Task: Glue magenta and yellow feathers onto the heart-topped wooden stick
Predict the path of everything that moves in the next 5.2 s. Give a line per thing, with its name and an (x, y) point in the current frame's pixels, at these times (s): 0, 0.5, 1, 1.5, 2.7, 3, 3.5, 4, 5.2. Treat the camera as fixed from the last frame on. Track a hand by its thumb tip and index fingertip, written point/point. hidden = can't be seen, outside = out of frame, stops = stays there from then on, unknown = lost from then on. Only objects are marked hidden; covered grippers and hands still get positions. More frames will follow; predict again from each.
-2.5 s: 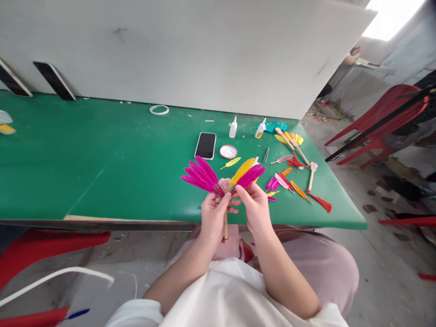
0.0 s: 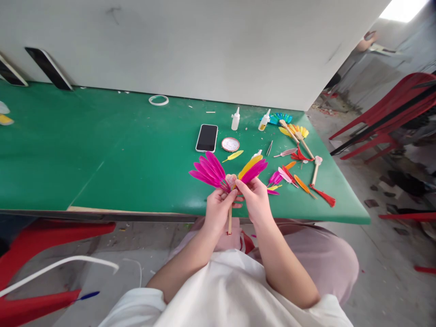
heart-topped wooden stick with magenta and yellow feathers: (231, 183) (231, 182) (228, 183) (229, 183) (232, 187) (230, 186) (216, 177) (231, 176) (240, 190)
left hand: (238, 189)/(238, 188) (237, 189)/(236, 188) (235, 187)/(234, 188) (236, 188)/(236, 188) (239, 191)/(242, 196) (237, 190)/(240, 195) (223, 182)/(230, 185) (216, 179)/(219, 175) (224, 179)/(223, 177)
right hand: (237, 179)/(239, 182) (236, 180)/(238, 181) (240, 180)/(240, 178) (242, 178)/(241, 177) (251, 173)/(249, 170) (256, 172)/(253, 172) (227, 201)/(220, 203) (229, 201)/(229, 200) (234, 193)/(233, 192)

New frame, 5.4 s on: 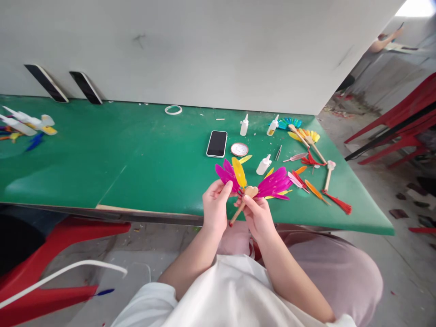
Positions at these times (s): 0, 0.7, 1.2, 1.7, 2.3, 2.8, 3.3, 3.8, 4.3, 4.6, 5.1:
heart-topped wooden stick with magenta and yellow feathers: (250, 193) (250, 193) (248, 193) (246, 194) (246, 194) (247, 193) (245, 191) (247, 190) (248, 191) (252, 189) (235, 189)
left hand: (233, 182)/(233, 181) (233, 184)/(231, 182) (240, 186)/(237, 181) (238, 180)/(233, 178) (230, 177)/(229, 174) (238, 180)/(232, 174) (239, 180)/(238, 178) (240, 180)/(238, 177) (230, 171)/(227, 168) (223, 166)/(216, 156) (241, 200)/(240, 191)
right hand: (244, 195)/(244, 193) (244, 197)/(241, 193) (241, 196)/(241, 193) (240, 198)/(240, 195) (241, 197)/(241, 194) (241, 197)/(241, 194) (240, 198)/(240, 193) (242, 196)/(243, 198) (244, 195)/(243, 196) (248, 194)/(247, 195) (240, 203)/(238, 185)

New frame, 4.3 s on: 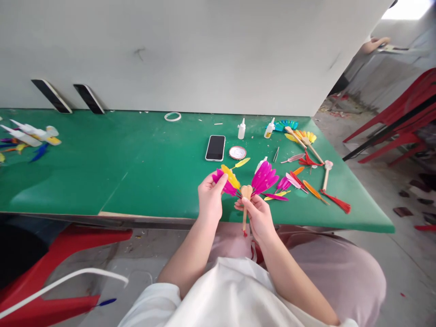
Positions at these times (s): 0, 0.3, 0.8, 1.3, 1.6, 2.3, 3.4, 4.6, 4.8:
heart-topped wooden stick with magenta and yellow feathers: (246, 193) (248, 191) (228, 189) (222, 183) (227, 183) (233, 186) (225, 182) (231, 188) (231, 188)
magenta feather: (276, 197) (276, 197) (276, 197) (276, 197) (276, 192) (276, 187) (301, 194) (270, 167) (270, 167)
magenta feather: (281, 183) (281, 183) (281, 183) (281, 183) (281, 183) (281, 183) (281, 183) (271, 179) (255, 181)
left hand: (228, 174)/(225, 171) (220, 169)/(214, 160) (240, 202)/(239, 193) (229, 185)/(228, 188) (233, 186)/(232, 190) (239, 193)/(238, 187) (229, 188)/(226, 198) (262, 172)/(260, 179) (258, 183)/(258, 186)
right hand: (243, 197)/(242, 199) (246, 196)/(245, 198) (239, 205)/(236, 187) (284, 197)/(283, 191) (281, 197)/(279, 197) (288, 197)/(285, 191) (310, 190)/(310, 184) (279, 173)/(271, 172) (264, 176)/(259, 175)

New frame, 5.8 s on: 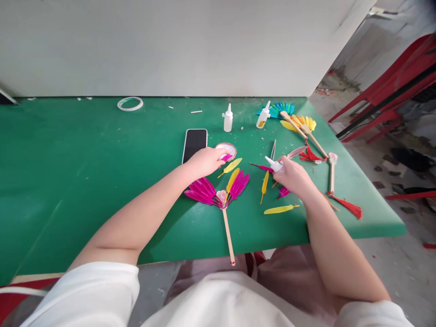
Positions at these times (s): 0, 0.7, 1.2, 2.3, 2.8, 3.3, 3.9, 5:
magenta feather: (263, 168) (266, 166) (256, 175) (239, 226) (242, 230) (246, 242) stops
magenta feather: (225, 159) hidden hidden (219, 171) stops
white glue bottle with yellow label: (276, 166) (281, 166) (283, 165) (293, 170) (286, 187) (289, 198) (289, 201) (294, 198)
left hand: (224, 162)/(231, 156) (231, 171)/(233, 166) (247, 176)/(248, 176) (239, 223)/(240, 225) (241, 232)/(241, 238) (245, 243)/(242, 250) (244, 244)/(245, 253) (246, 243)/(245, 243)
right hand: (278, 174)/(276, 168) (278, 174)/(278, 166) (272, 177)/(278, 165) (304, 177)/(284, 161) (292, 183)/(284, 185) (289, 205)/(282, 200) (285, 204)/(285, 204) (294, 201)/(291, 199)

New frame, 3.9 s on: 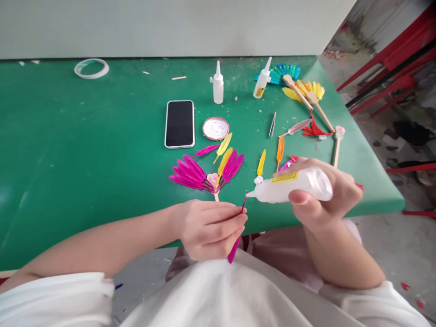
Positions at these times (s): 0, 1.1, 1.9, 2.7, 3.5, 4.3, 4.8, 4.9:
white glue bottle with yellow label: (292, 186) (299, 182) (293, 172) (302, 175) (284, 165) (278, 164) stops
left hand: (236, 233)/(237, 242) (238, 232)/(237, 233) (238, 229)/(237, 232) (236, 226)/(240, 229) stops
right hand: (288, 192)/(286, 190) (300, 188)/(294, 183) (310, 164)/(295, 181) (319, 162)/(292, 171) (292, 148)/(270, 158) (285, 149)/(264, 160) (286, 148)/(265, 159) (289, 145)/(265, 158)

